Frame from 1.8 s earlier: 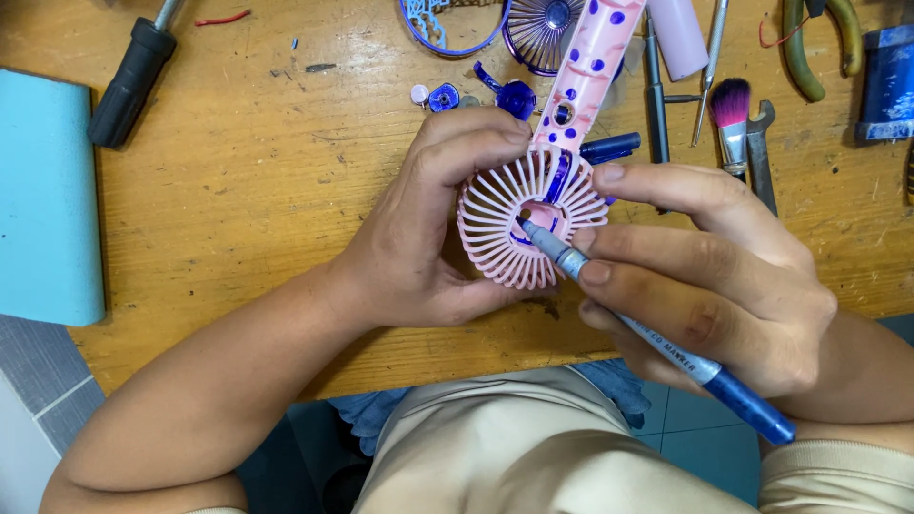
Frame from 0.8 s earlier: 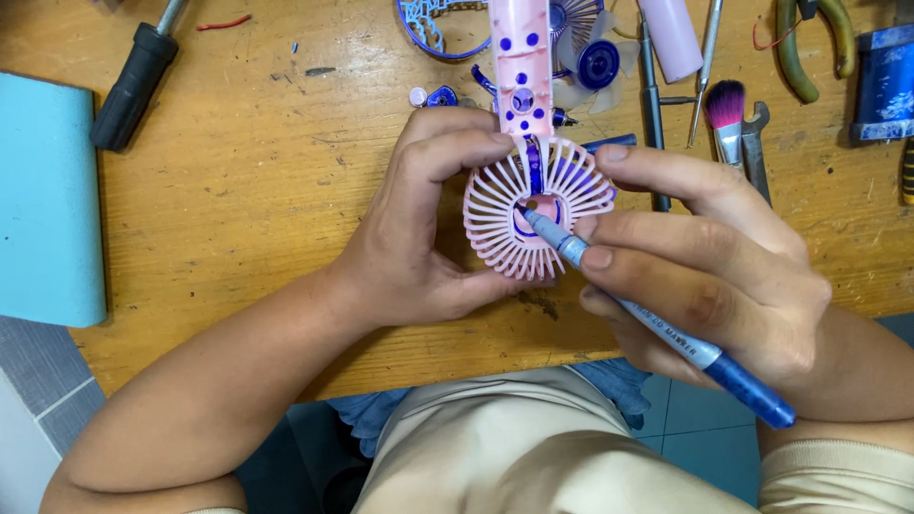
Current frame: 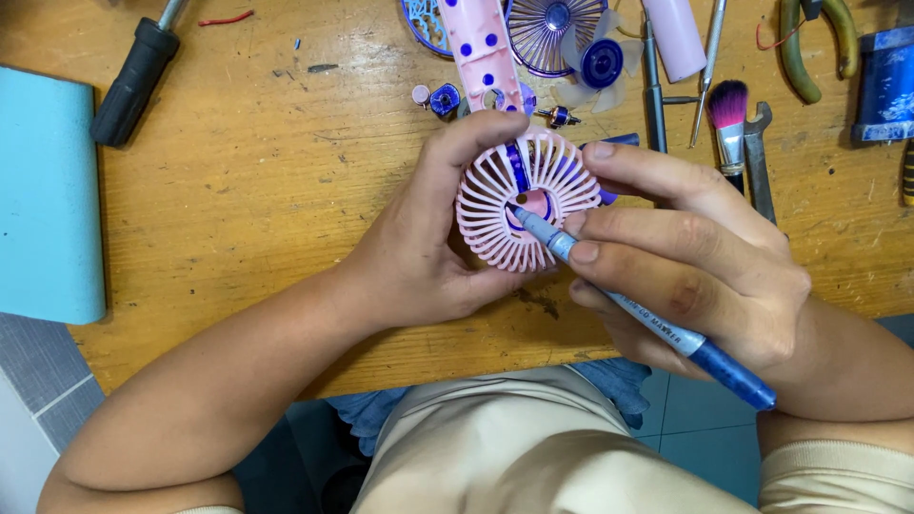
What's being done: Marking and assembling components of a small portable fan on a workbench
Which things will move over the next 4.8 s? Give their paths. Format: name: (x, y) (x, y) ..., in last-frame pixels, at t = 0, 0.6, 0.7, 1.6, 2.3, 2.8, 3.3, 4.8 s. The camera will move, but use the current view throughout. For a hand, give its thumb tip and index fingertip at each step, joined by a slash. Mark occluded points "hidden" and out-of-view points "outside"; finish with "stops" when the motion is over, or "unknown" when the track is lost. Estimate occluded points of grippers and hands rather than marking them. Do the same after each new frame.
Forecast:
pink fan housing with grille and handle: (524, 180) (534, 178) (534, 179) (533, 179) (530, 174) (542, 176) (537, 194) (523, 201)
blue and silver marker pen: (641, 306) (665, 305) (667, 306) (684, 293) (665, 283) (675, 275) (657, 275) (621, 288)
left hand: (542, 261)/(509, 122) (543, 271)/(513, 123) (545, 268)/(515, 123) (546, 268)/(509, 127) (550, 270)/(502, 118) (555, 241)/(513, 117) (559, 259)/(499, 145) (542, 256)/(497, 147)
right hand: (584, 288)/(581, 249) (601, 290)/(597, 242) (599, 290)/(597, 241) (610, 277)/(617, 237) (599, 270)/(599, 220) (602, 258)/(597, 219) (586, 261)/(582, 227) (562, 271)/(556, 240)

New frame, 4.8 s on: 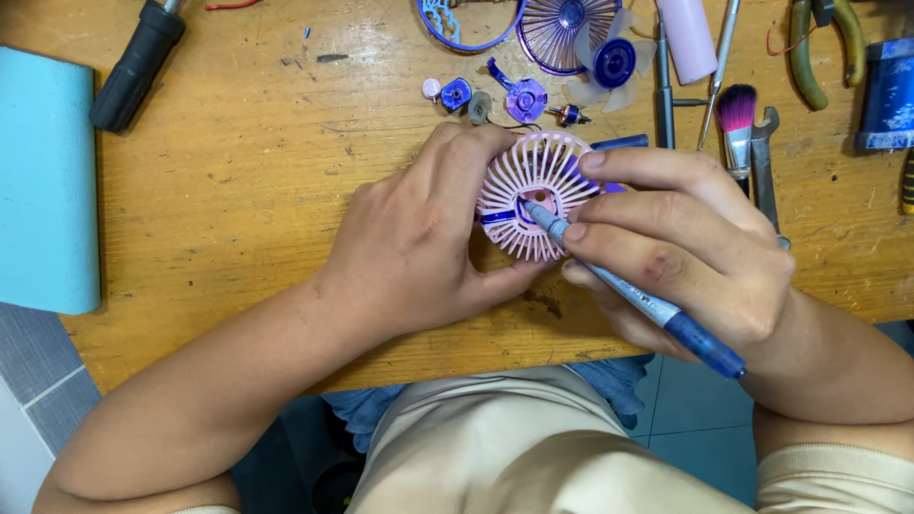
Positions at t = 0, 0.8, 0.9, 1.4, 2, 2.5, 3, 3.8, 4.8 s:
blue and silver marker pen: (633, 288) (630, 281) (631, 280) (640, 273) (654, 261) (659, 256) (665, 255) (676, 252) (679, 250)
left hand: (549, 255)/(508, 144) (551, 256)/(529, 120) (554, 254)/(526, 123) (550, 249)/(524, 118) (538, 244)/(532, 104) (536, 250)/(536, 109) (533, 252)/(536, 107) (533, 257)/(542, 113) (531, 255)/(543, 119)
right hand: (573, 269)/(567, 239) (572, 261)/(572, 229) (572, 262)/(570, 231) (576, 253)/(578, 222) (585, 249)/(584, 212) (588, 249)/(587, 211) (591, 255)/(591, 214) (600, 252)/(597, 218) (598, 249)/(592, 219)

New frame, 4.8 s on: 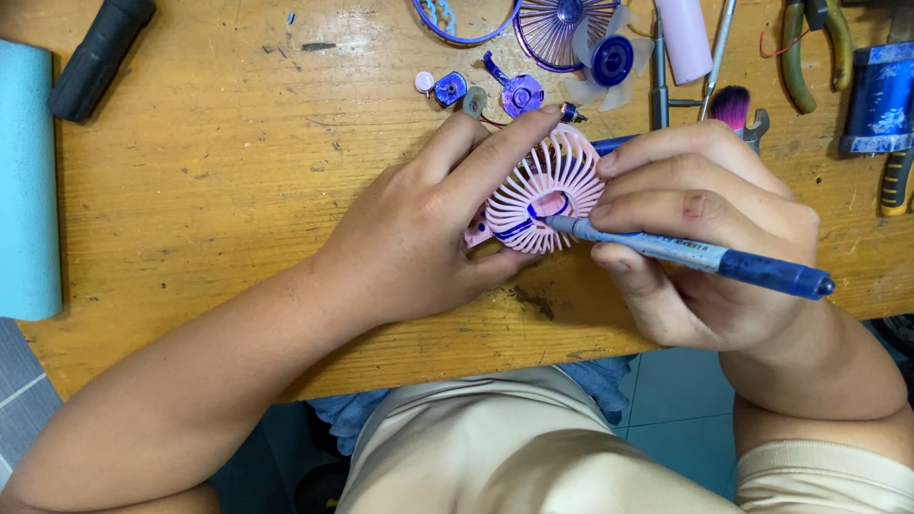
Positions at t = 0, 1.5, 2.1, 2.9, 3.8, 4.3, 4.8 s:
pink fan housing with grille and handle: (538, 196) (547, 174) (547, 208) (533, 193) stops
blue and silver marker pen: (684, 253) (792, 205) (795, 180) (712, 261) (716, 269) stops
left hand: (526, 255)/(542, 116) (549, 258)/(529, 97) (545, 271)/(552, 104) (544, 251)/(526, 97) (546, 254)/(532, 109) (544, 257)/(534, 111) (548, 261)/(534, 109)
right hand: (602, 251)/(594, 220) (768, 220)/(744, 163) (784, 192)/(744, 147) (634, 231)/(640, 204) (635, 244)/(642, 213) (627, 251)/(632, 215) (637, 237)/(641, 208)

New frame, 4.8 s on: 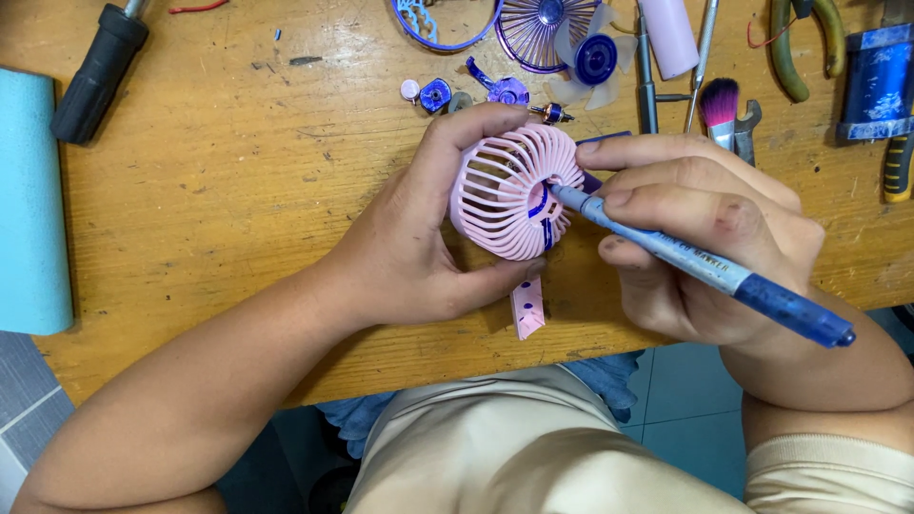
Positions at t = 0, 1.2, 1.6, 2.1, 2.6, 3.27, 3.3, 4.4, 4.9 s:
pink fan housing with grille and handle: (517, 201) (517, 202) (518, 206) (537, 201) (523, 198) stops
blue and silver marker pen: (698, 263) (686, 268) (708, 271) (748, 272) (662, 315) (641, 304) (641, 302) (639, 300) (652, 295)
left hand: (537, 262)/(514, 113) (538, 265)/(507, 112) (543, 264)/(505, 127) (538, 265)/(517, 101) (541, 250)/(506, 136) stops
right hand: (617, 236)/(622, 207) (607, 236)/(609, 210) (626, 248)/(631, 217) (672, 274)/(656, 223) (589, 295)/(587, 254) (573, 277)/(575, 245) (574, 272)/(578, 244) (578, 286)/(571, 246) (585, 282)/(578, 243)

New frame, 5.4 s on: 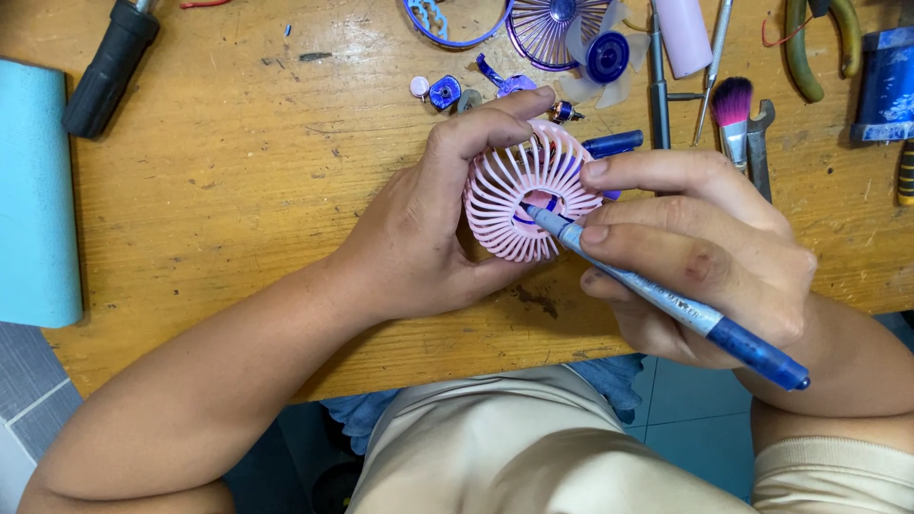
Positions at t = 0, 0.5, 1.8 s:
blue and silver marker pen: (664, 296) (674, 288) (744, 253)
left hand: (550, 250)/(519, 130) (552, 250)/(523, 135) (549, 240)/(540, 145)
right hand: (595, 279)/(595, 242) (596, 280)/(592, 242) (666, 251)/(660, 215)

